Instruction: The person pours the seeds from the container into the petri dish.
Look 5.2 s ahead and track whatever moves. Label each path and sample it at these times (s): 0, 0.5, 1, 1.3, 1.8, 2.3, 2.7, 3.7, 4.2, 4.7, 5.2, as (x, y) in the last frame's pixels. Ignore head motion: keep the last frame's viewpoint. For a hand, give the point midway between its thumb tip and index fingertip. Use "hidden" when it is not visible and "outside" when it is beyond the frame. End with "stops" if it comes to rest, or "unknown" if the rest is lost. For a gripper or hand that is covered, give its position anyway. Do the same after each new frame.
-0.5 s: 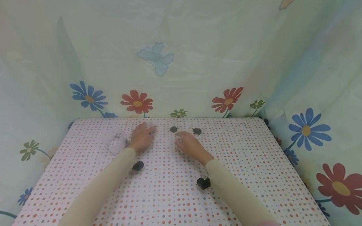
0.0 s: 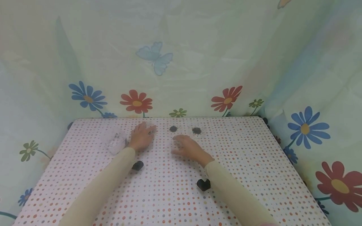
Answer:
clear petri dish lid: (177, 148) (177, 149) (177, 151) (177, 151) (177, 149) (178, 148) (178, 144) (176, 138) (176, 136) stops
right hand: (180, 145) (180, 151) (180, 153) (180, 152) (180, 150) (181, 148) (181, 146) (179, 139) (181, 136) stops

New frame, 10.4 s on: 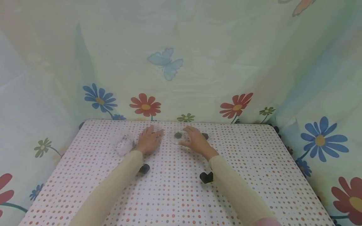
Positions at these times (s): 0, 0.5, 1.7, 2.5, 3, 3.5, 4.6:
right hand: (189, 136) (192, 136) (201, 139) unknown

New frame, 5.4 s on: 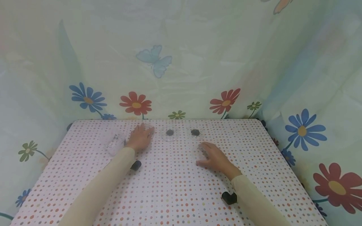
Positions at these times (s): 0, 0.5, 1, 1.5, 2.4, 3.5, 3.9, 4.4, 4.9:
clear petri dish lid: (200, 153) (200, 153) (200, 152) (200, 149) (199, 142) (197, 138) (197, 136) stops
right hand: (206, 153) (206, 155) (205, 153) (207, 150) (207, 143) unknown

